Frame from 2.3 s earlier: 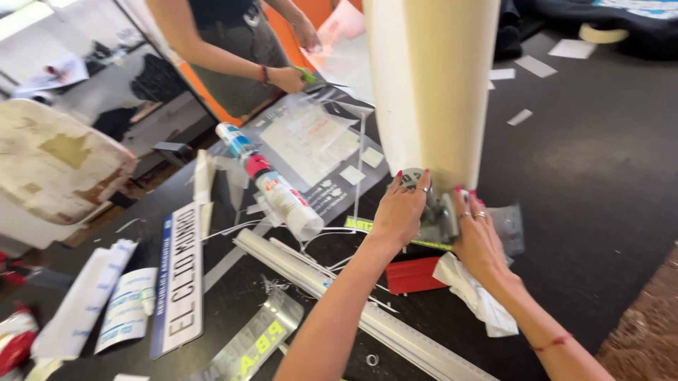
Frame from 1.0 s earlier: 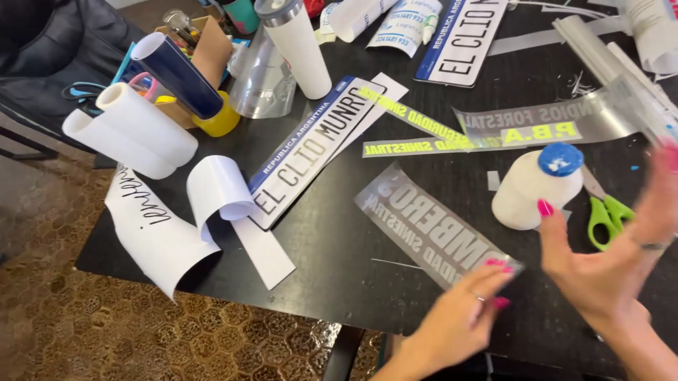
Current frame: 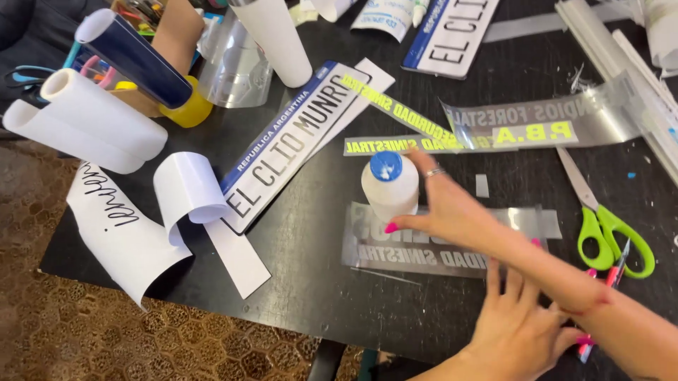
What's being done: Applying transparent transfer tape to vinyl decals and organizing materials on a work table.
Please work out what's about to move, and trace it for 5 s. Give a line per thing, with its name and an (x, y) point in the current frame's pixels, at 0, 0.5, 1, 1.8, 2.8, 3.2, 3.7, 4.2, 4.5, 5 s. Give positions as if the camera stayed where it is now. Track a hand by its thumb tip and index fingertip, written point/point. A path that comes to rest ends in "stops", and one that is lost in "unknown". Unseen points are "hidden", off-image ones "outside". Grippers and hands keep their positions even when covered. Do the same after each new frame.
clear decal sheet with grey BOMBEROS lettering: (440, 246) (440, 222) stops
neon yellow SEGURIDAD SINIESTRAL decal strip: (400, 110) (400, 110) (408, 112) (414, 124) (409, 165) (415, 249) (433, 253) (435, 261) (440, 258) (448, 250)
left hand: (581, 336)/(585, 283) (400, 260)/(395, 224) (402, 134)/(412, 115) (412, 137)/(416, 118) (367, 176)/(380, 160) (388, 256)/(387, 244) (357, 243)/(363, 241) (344, 250)/(353, 242) (344, 242)/(353, 235) (353, 242)/(357, 236)

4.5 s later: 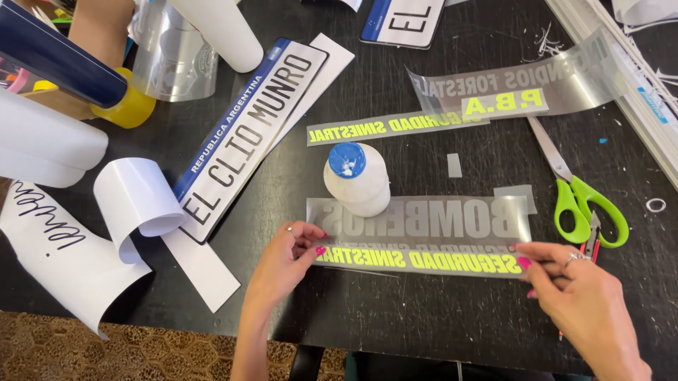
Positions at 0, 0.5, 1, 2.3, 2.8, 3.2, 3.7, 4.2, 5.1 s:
neon yellow SEGURIDAD SINIESTRAL decal strip: (417, 260) (425, 251) (424, 244) (428, 243) (431, 244) (428, 244) (423, 246) stops
left hand: (315, 249)/(324, 240) (325, 248)/(329, 241) (328, 241)/(324, 233) (364, 292)/(344, 254) (362, 292)/(351, 257) (365, 291)/(351, 255) (366, 290)/(359, 252) stops
right hand: (524, 264)/(512, 255) (535, 246)/(534, 238) (532, 239)/(534, 234) (468, 300)/(480, 249) (470, 295)/(489, 245) (470, 295)/(485, 243) (465, 301)/(476, 247) (466, 303)/(485, 252) (469, 296)/(493, 243)

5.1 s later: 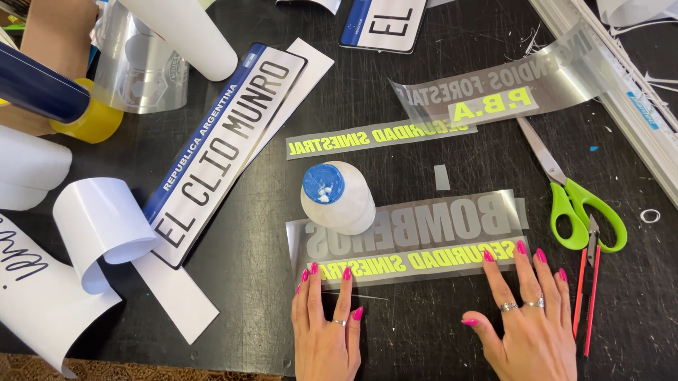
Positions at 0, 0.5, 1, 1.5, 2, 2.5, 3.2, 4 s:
white bottle with blue cap: (338, 197) (338, 197) (338, 197) (338, 197) (335, 196) (411, 162) (435, 191) (525, 182)
neon yellow SEGURIDAD SINIESTRAL decal strip: (415, 261) (416, 261) (415, 263) (416, 262) (421, 275) stops
red utility knife: (587, 284) (587, 284) (587, 284) (587, 284) (587, 284) (609, 285) hidden hidden
left hand: (356, 308)/(347, 272) (356, 308)/(348, 270) (387, 304)/(364, 261) (368, 292)/(345, 256) (368, 229)/(267, 161) (445, 197)/(382, 140) (462, 226)/(405, 171) (556, 296)/(519, 125)
right hand: (465, 315)/(488, 259) (459, 320)/(488, 259) (425, 325)/(446, 256) (429, 316)/(445, 257) (502, 322)/(542, 276) (599, 311)/(604, 316) (600, 301)/(596, 250) (537, 172)/(509, 106)

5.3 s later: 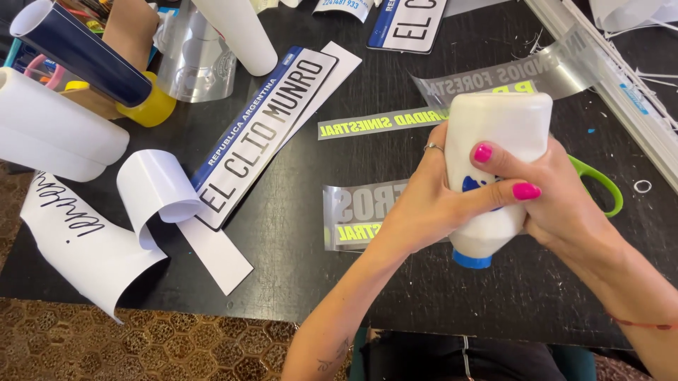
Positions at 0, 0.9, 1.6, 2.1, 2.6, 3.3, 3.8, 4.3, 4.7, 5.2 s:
white bottle with blue cap: (494, 171) (509, 178) (498, 188) (480, 173) (513, 183) (483, 181) (496, 129) (515, 111) stops
left hand: (527, 187)/(495, 128) (535, 187)/(504, 140) (540, 227)/(437, 112) (477, 203)/(427, 113) (352, 143)/(427, 114) (416, 130)/(447, 128) (447, 120)/(457, 94) (521, 127)/(494, 68) (527, 114)/(510, 66) (526, 106)/(512, 72)
right hand: (478, 147)/(468, 126) (492, 152)/(487, 128) (520, 145)/(484, 146) (450, 177)/(477, 137) (477, 208)/(512, 149) (459, 205)/(497, 144) (468, 145)/(469, 96) (500, 82)/(489, 66) (493, 84)/(487, 65) (493, 85)/(492, 63)

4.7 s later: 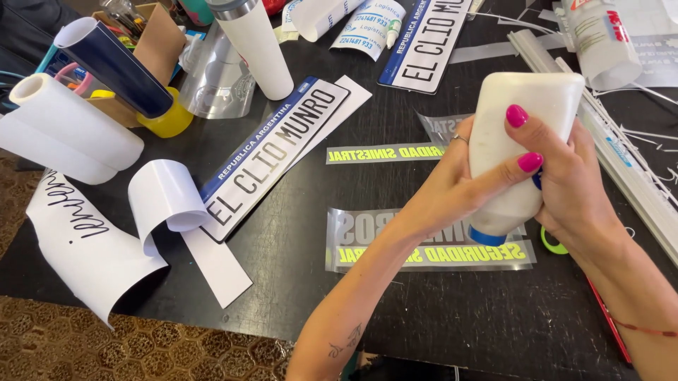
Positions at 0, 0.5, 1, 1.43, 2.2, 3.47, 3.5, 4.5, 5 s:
white bottle with blue cap: (517, 153) (517, 152) (514, 150) (508, 190) (492, 223) (458, 208) (456, 207) (524, 164) (605, 144)
left hand: (531, 158)/(516, 114) (530, 150)/(517, 119) (524, 145)/(513, 127) (526, 230)/(489, 147) (520, 281)/(473, 164) (457, 207)/(417, 148) (454, 202)/(416, 144) (364, 117)/(429, 99) (390, 127)/(433, 120)
right hand: (501, 129)/(495, 112) (501, 129)/(500, 110) (493, 127)/(496, 104) (500, 181)/(511, 142) (468, 232)/(505, 156) (555, 325)/(537, 308) (547, 322)/(527, 303) (511, 193)/(576, 145) (514, 193)/(576, 143)

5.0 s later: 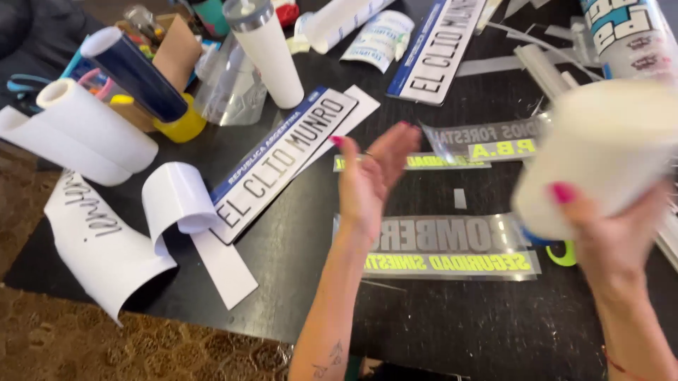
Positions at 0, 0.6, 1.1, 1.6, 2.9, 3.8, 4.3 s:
white bottle with blue cap: (599, 159) (491, 178) (489, 163) (483, 162) (500, 201) (448, 177) (490, 207)
left hand: (394, 140)/(435, 134) (454, 169)/(478, 154) (500, 170)/(487, 138) (486, 163)/(473, 139) (484, 240)/(453, 146) (473, 206)/(413, 150) (475, 221)/(488, 182)
right hand: (513, 204)/(572, 158) (477, 195)/(479, 165) (482, 156)/(474, 150) (473, 154)/(471, 154) (457, 204)/(466, 188) (541, 60)/(456, 101) (496, 150)/(454, 196)

